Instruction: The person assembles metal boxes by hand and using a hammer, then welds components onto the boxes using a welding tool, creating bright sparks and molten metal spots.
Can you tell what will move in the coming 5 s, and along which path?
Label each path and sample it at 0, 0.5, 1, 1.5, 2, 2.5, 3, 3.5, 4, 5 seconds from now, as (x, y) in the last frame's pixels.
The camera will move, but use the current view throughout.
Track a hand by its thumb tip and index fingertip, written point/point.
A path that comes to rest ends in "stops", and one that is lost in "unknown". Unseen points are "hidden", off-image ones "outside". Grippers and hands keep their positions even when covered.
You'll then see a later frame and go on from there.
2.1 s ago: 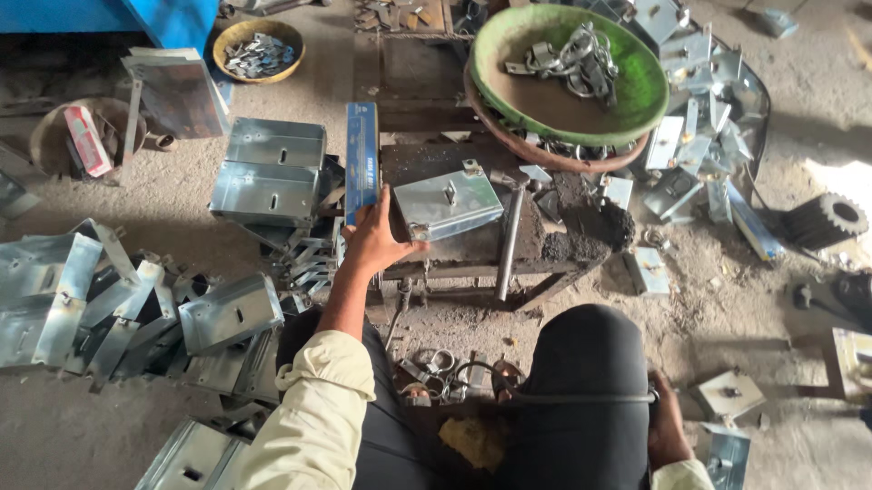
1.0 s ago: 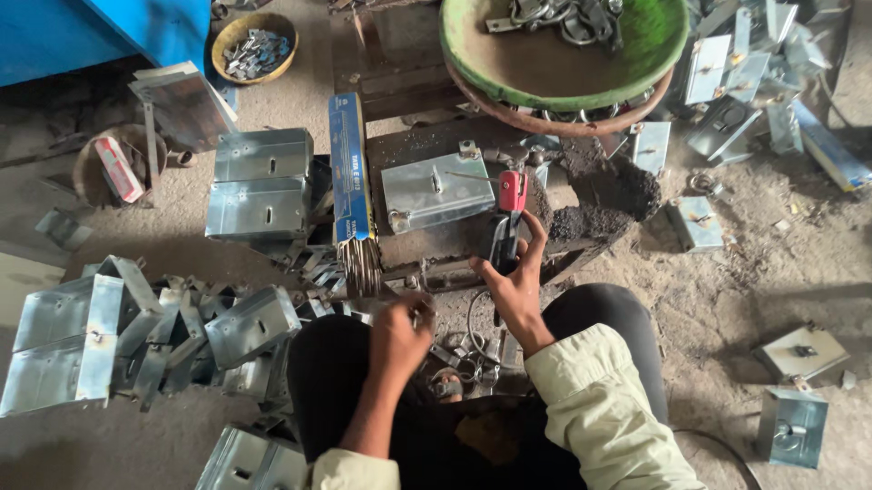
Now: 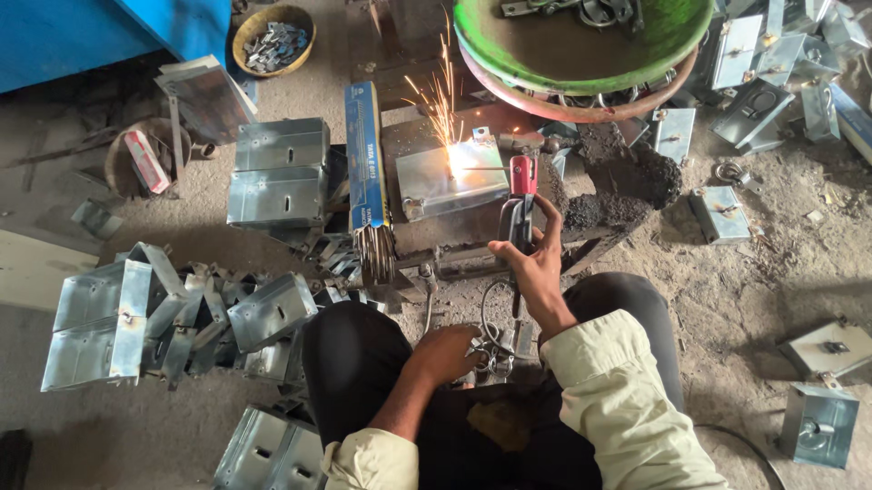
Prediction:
red and black welding electrode holder: (520, 204) (513, 214) (520, 205) (547, 196) (403, 238) (389, 238) (395, 237) (396, 236) (402, 236) (641, 202)
left hand: (482, 357)/(479, 334) (488, 360)/(481, 344) (506, 357)/(496, 338) (484, 307)/(486, 303) (445, 292)/(445, 291) (252, 280)/(236, 254) (256, 273)/(245, 245) (262, 270)/(252, 244) (262, 270)/(256, 240) (328, 229)/(329, 208)
right hand: (495, 247)/(538, 197) (496, 249)/(533, 194) (502, 244)/(537, 191) (528, 224)/(563, 183) (439, 277)/(417, 247) (417, 270)/(391, 244) (423, 266)/(398, 239) (424, 264)/(401, 237) (428, 265)/(407, 236) (625, 263)/(662, 223)

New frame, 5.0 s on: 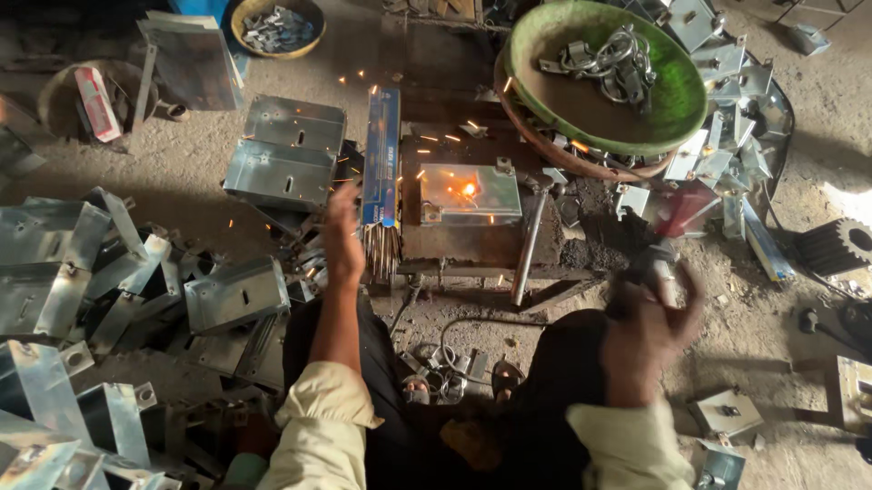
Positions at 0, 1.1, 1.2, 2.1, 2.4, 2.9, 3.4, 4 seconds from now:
galvanized metal box with latch: (469, 195) (460, 209) (479, 221) outside outside hidden hidden hidden
left hand: (353, 202)/(352, 183) (438, 206)/(418, 209) (451, 227)/(447, 236) (588, 366)/(594, 350) (458, 269)/(468, 264) (417, 307)/(412, 279) (311, 282)/(266, 269) (282, 297)/(274, 295)
right hand: (635, 301)/(673, 274) (704, 385)/(707, 378) (671, 390)/(677, 374) outside (764, 484)/(747, 480) (752, 368)/(742, 357) (624, 342)/(618, 335) (587, 350)/(583, 343)

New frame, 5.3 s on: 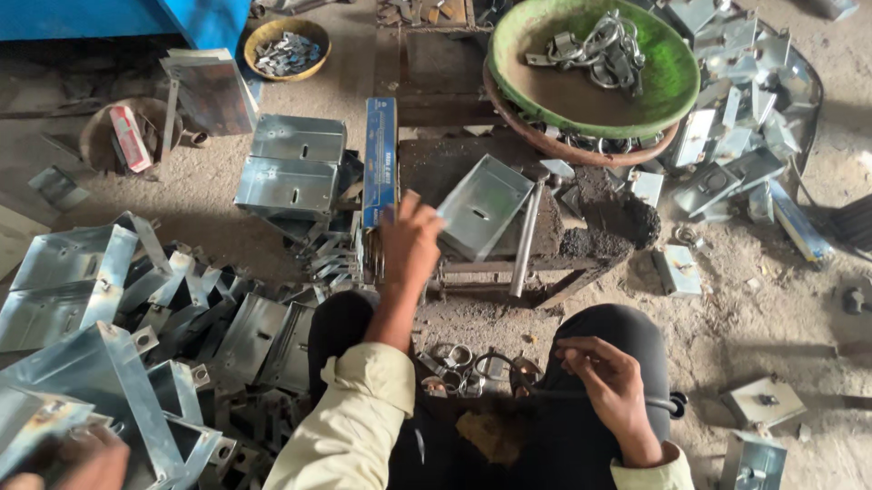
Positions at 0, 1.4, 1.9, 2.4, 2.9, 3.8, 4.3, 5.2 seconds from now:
slotted galvanized metal box: (484, 207) (453, 224) (485, 261) (502, 258) (491, 260) (477, 238) (465, 245) (484, 241)
steel-handled hammer: (527, 234) (527, 234) (527, 234) (527, 234) (527, 234) (527, 234) (527, 234) (573, 270)
metal ring latch handle: hidden hidden hidden (632, 80) (637, 99) (477, 270) (472, 257) (483, 243)
left hand: (429, 224)/(444, 220) (473, 275)/(480, 264) (474, 304)/(490, 299) (482, 297)/(500, 296) (503, 274)/(494, 250) (479, 275)/(475, 271) (474, 290)/(481, 278) (493, 292)/(494, 266)
right hand: (569, 352)/(562, 341) (559, 341)/(551, 328) (636, 86)/(646, 64) (632, 84)/(644, 78) (694, 74)/(677, 90) (484, 262)/(483, 252) (494, 245)/(489, 230) (557, 315)/(557, 296)

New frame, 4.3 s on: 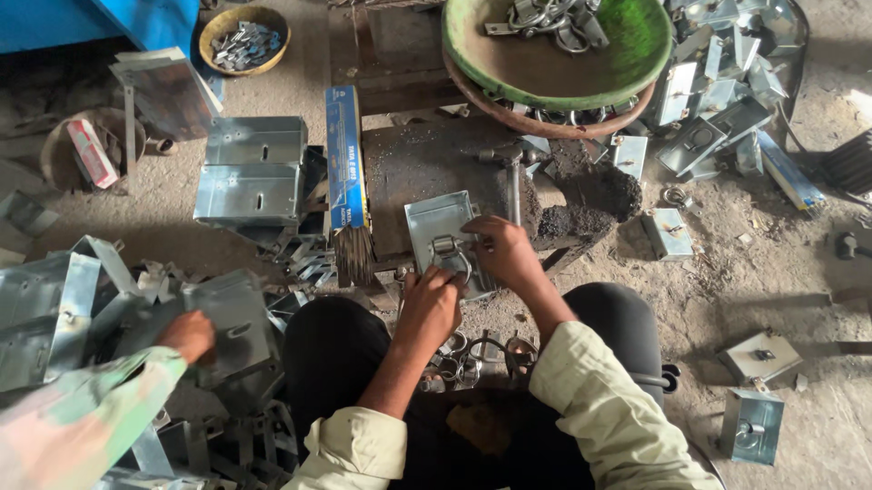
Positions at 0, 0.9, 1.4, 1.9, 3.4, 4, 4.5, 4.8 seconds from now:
slotted galvanized metal box: (447, 240) (454, 236) (453, 237) (452, 237) (431, 169) (426, 172) (421, 178) (409, 169)
steel-handled hammer: (514, 195) (543, 270) (737, 330) (582, 233) (533, 246) (493, 229) (515, 204) (516, 218)
metal ring latch handle: (451, 259) (462, 241) (462, 245) (462, 246) hidden (424, 181) stops
left hand: (455, 293)/(462, 280) (476, 292)/(475, 264) (472, 287)/(474, 269) (475, 290)/(475, 266) (419, 115)/(407, 126) (420, 115)/(414, 135) (418, 124)/(407, 159) (372, 182)/(392, 180)
right hand: (472, 244)/(466, 229) (542, 317)/(541, 296) (540, 329)/(541, 317) (594, 293)/(586, 255) (526, 279)/(545, 231) (483, 254)/(490, 215) (507, 214)/(503, 190) (616, 253)/(612, 237)

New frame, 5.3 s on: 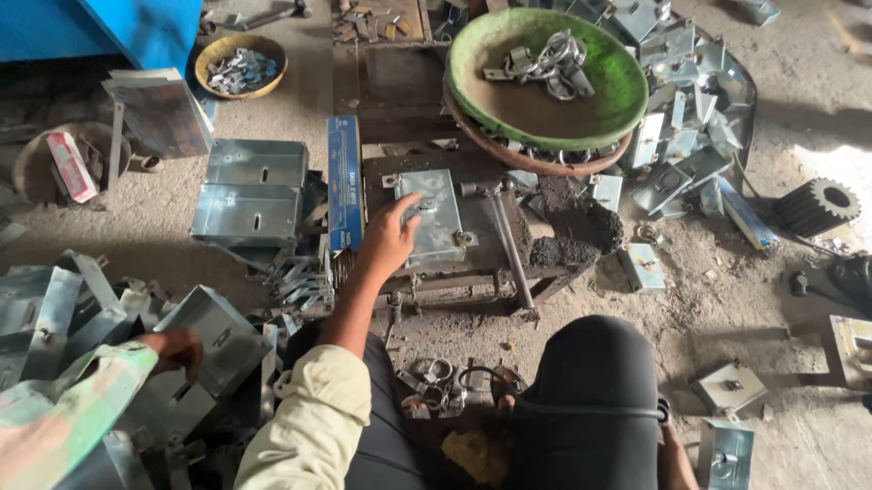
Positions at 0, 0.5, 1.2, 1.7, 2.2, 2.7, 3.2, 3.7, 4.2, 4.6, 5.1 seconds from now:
red and black welding electrode holder: hidden (750, 320) (488, 262) (479, 258) (475, 256) (474, 255) (476, 255) (474, 255) (514, 258) (479, 246) (470, 249)
left hand: (419, 216)/(421, 197) (419, 200)/(417, 199) (421, 206)/(423, 198) (424, 204)/(424, 194) (424, 202)/(424, 197) (423, 201)/(425, 195) (418, 204)/(424, 194) (415, 208)/(424, 197) (417, 197)/(420, 193) (416, 197)/(420, 192) (411, 201)/(417, 194)
right hand: (668, 404)/(643, 405) (761, 331)/(739, 312) (456, 288)/(501, 257) (446, 286)/(494, 254) (443, 284)/(488, 253) (444, 284)/(489, 252) (446, 285)/(488, 249) (447, 286)/(487, 252) (481, 273)/(524, 255) (448, 277)/(492, 247) (439, 279)/(481, 248)

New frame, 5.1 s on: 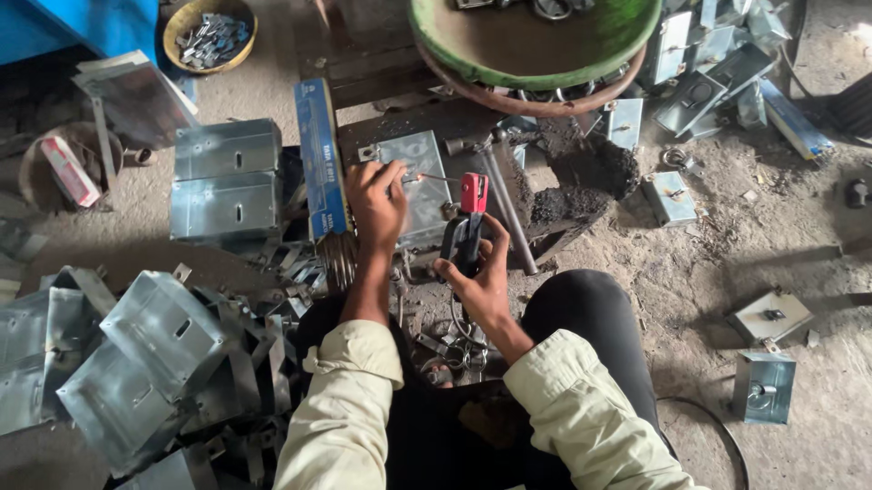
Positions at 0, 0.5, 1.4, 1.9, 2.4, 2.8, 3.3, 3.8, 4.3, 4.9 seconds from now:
red and black welding electrode holder: (469, 223) (468, 226) (688, 262) (670, 349) hidden hidden hidden hidden hidden hidden
slotted galvanized metal box: (414, 188) (419, 186) (420, 188) (416, 206) (422, 200) (375, 205) (461, 276) (493, 294) (469, 291) (467, 290)
metal ring latch handle: (413, 178) (415, 178) (418, 177) (417, 194) (422, 187) (369, 191) (464, 275) (493, 279) (473, 270) (470, 270)
left hand: (398, 174)/(402, 165) (400, 179)/(404, 166) (406, 173)/(409, 162) (457, 241)/(384, 236) (464, 244)/(382, 235) (334, 269)/(404, 244) (399, 323)/(484, 319) (416, 319)/(502, 334) (394, 323)/(483, 330) (406, 319)/(484, 328)
right hand: (436, 264)/(482, 218) (436, 268)/(484, 216) (733, 262)/(685, 238) (685, 333)/(670, 338) (709, 359)/(711, 339) (562, 390)/(562, 360) (470, 265)/(436, 224) (509, 261)/(502, 242) (486, 255)/(484, 213) (476, 247)/(505, 233)

